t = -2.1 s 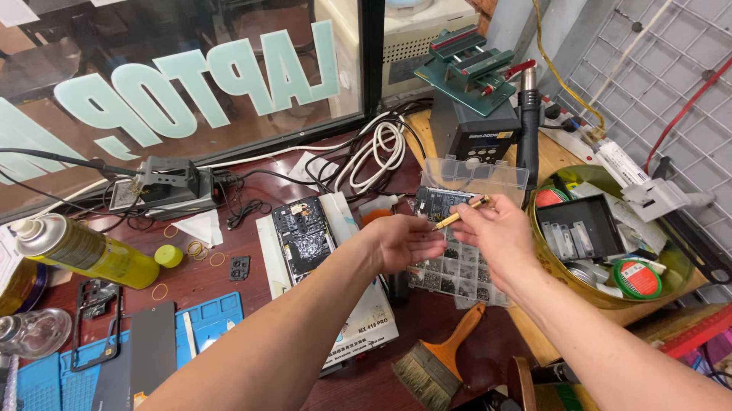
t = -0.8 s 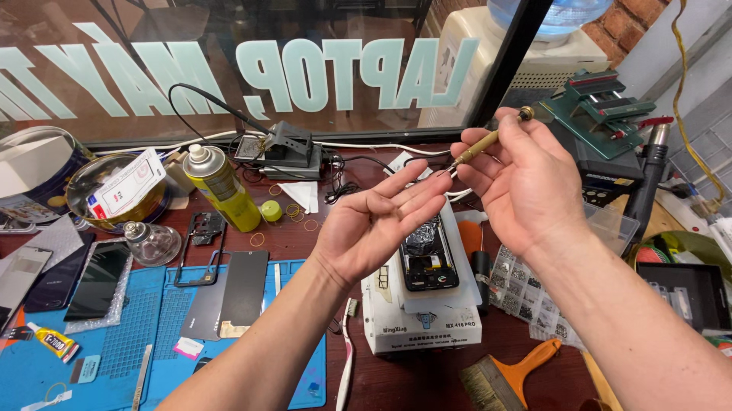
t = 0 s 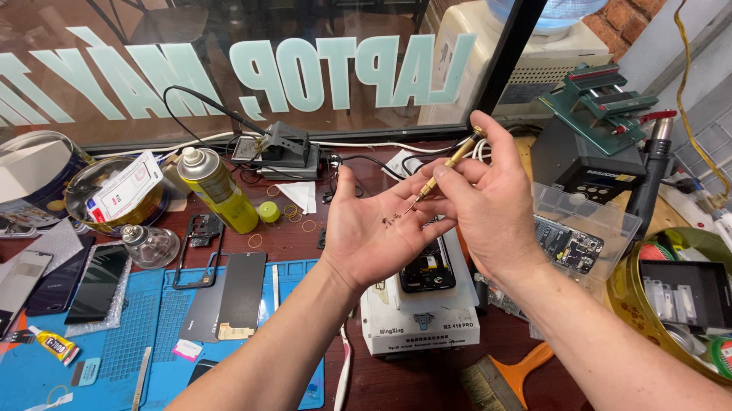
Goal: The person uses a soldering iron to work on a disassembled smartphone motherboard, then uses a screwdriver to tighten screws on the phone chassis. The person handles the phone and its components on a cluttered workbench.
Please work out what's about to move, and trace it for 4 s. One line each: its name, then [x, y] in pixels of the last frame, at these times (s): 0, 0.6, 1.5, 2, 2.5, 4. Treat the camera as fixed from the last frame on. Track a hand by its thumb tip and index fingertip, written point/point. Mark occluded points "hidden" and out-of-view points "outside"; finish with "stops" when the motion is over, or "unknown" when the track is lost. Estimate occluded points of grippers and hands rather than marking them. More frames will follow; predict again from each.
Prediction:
gold precision screwdriver: [447, 167] [437, 174] [436, 176] [437, 174] [457, 165] [454, 172]
bunch of tiny dark screws: [389, 220] [386, 222] [386, 226] [388, 229] [384, 241] [385, 259]
left hand: [333, 163]/[444, 163] [332, 167]/[440, 168] [327, 172]/[440, 171] [333, 173]/[439, 176] [389, 177]/[431, 183] [404, 209]/[414, 209]
right hand: [442, 167]/[471, 115] [431, 174]/[463, 123] [433, 170]/[464, 124] [425, 177]/[456, 130] [450, 161]/[488, 120] [445, 169]/[485, 128]

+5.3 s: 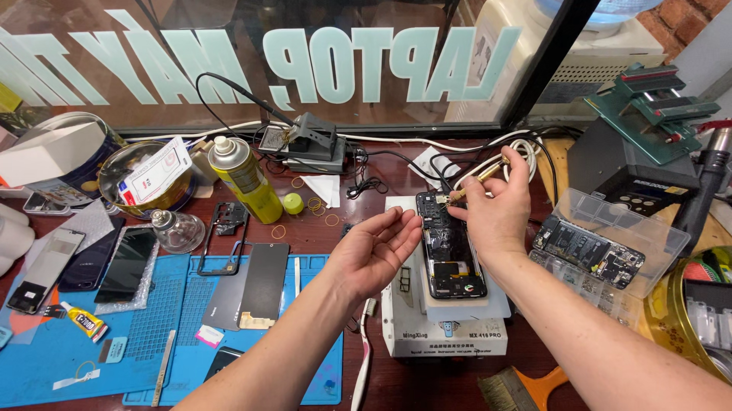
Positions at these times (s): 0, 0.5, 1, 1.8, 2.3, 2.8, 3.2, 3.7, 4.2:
gold precision screwdriver: [476, 179] [489, 181] [467, 166] [463, 165] [452, 167] [433, 167] [433, 169] [435, 167] [503, 168]
right hand: [466, 180]/[501, 150] [483, 176]/[518, 150] [454, 168]/[487, 134] [449, 167]/[479, 132] [439, 172]/[463, 131] [424, 170]/[427, 143] [431, 173]/[428, 148] [428, 176]/[430, 145] [503, 162]/[532, 140]

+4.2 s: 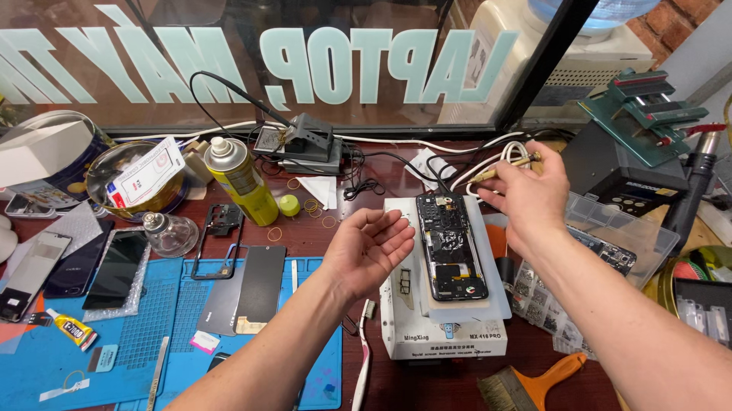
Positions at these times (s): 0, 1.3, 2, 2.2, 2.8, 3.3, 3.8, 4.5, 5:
gold precision screwdriver: [499, 170] [480, 182] [475, 165] [478, 159] [468, 165] [480, 167] stops
bunch of tiny dark screws: hidden [392, 232] [403, 229] [403, 229] [402, 234] [406, 249] [407, 251] [409, 254] [410, 257]
left hand: [378, 216]/[393, 219] [365, 184]/[409, 189] [356, 173]/[448, 184] [358, 172]/[451, 182] [364, 173]/[448, 184] [426, 199]/[442, 200] [427, 201]/[439, 205] [428, 204]/[435, 209] [429, 206]/[443, 211]
right hand: [499, 164]/[527, 143] [466, 188]/[467, 189] [466, 164]/[487, 124] [466, 160]/[502, 112] [454, 167]/[489, 125] [467, 158]/[502, 131] [465, 163]/[499, 135] [471, 163]/[507, 132] [472, 168]/[508, 128]

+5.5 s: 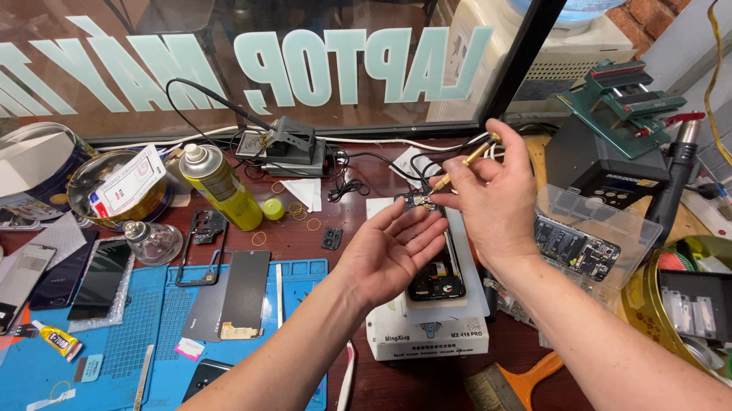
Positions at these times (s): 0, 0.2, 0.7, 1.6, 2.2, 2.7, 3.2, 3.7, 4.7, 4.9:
gold precision screwdriver: [461, 167] [469, 154] [455, 163] [454, 164] [437, 170] [439, 176] [441, 174] [443, 172] [491, 176] [491, 190]
bunch of tiny dark screws: [389, 257] [383, 258] [375, 262] [372, 262] [373, 263] [373, 262] [372, 262] [373, 262] hidden hidden
left hand: [399, 202]/[421, 212] [390, 203]/[417, 212] [384, 212]/[408, 215] [381, 212]/[404, 217] [383, 212]/[406, 218] [383, 214]/[407, 218] [385, 214]/[409, 219] [387, 214]/[410, 219] [388, 213]/[399, 201] [383, 219]/[396, 196]
right hand: [453, 164]/[486, 125] [457, 155]/[488, 112] [448, 164]/[467, 126] [446, 167]/[466, 129] [425, 180]/[435, 144] [432, 170]/[443, 162] [439, 178]/[432, 161] [439, 178]/[436, 153] [487, 174]/[498, 147] [489, 187]/[503, 163]

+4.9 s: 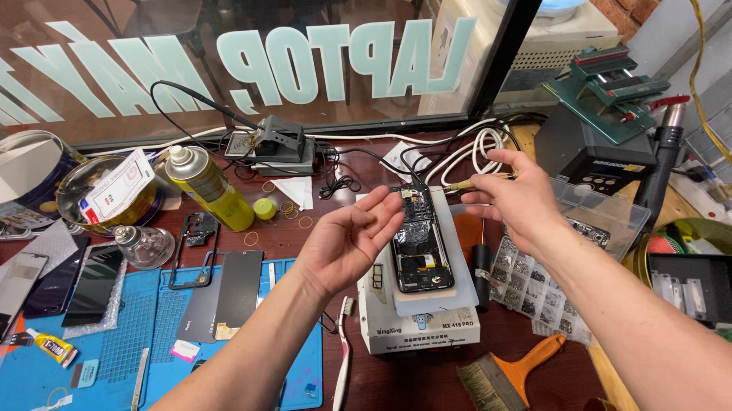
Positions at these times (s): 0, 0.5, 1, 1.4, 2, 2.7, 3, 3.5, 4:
gold precision screwdriver: [477, 182] [484, 189] [492, 158] [458, 164] [438, 171] [458, 163] [454, 167] [454, 168] [466, 171]
bunch of tiny dark screws: hidden hidden [376, 245] [397, 226] [386, 229] [379, 251] stops
left hand: [369, 215]/[382, 192] [375, 226]/[397, 203] [348, 184]/[422, 187] [338, 170]/[447, 174] [322, 174]/[430, 178] [394, 203]/[412, 203] [398, 205]/[412, 205] [402, 206]/[416, 210] [398, 199]/[417, 210]
right hand: [474, 179]/[487, 155] [478, 185]/[503, 153] [500, 143]/[492, 145] [441, 174]/[466, 132] [421, 183]/[459, 122] [444, 164]/[492, 121] [439, 169]/[485, 124] [439, 174]/[485, 126] [451, 173]/[491, 132]

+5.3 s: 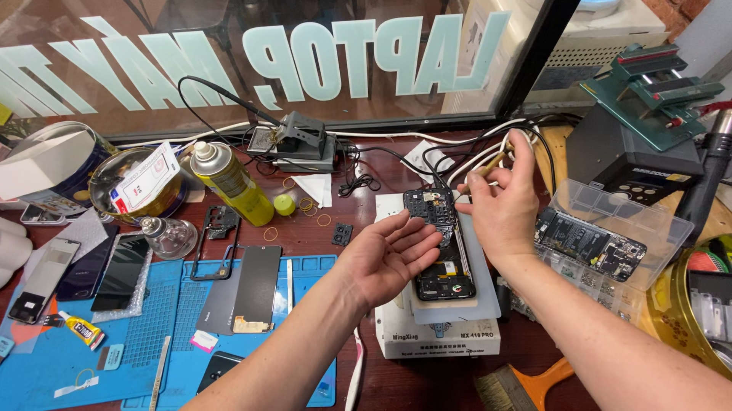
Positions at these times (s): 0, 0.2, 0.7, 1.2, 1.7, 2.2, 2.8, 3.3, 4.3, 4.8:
gold precision screwdriver: [483, 172] [468, 169] [461, 171] [456, 169] [459, 170] [459, 172] [547, 177] [548, 252] [561, 235] [541, 273]
bunch of tiny dark screws: hidden hidden hidden hidden hidden hidden [423, 220] [500, 240] hidden hidden
left hand: [402, 213]/[422, 221] [403, 213]/[421, 223] [402, 213]/[422, 221] [399, 216]/[421, 222] [374, 205]/[389, 183] [365, 196]/[393, 166] [382, 160]/[482, 173] [486, 164]/[588, 202] [492, 175]/[548, 205] [412, 172]/[421, 178]
right hand: [472, 177]/[511, 133] [453, 181]/[476, 132] [454, 164]/[465, 158] [459, 174]/[452, 155] [458, 176]/[457, 151] [460, 174]/[451, 145] [509, 187]/[515, 165] [523, 250]/[522, 225] [549, 236]/[545, 240] [528, 279]/[532, 277]

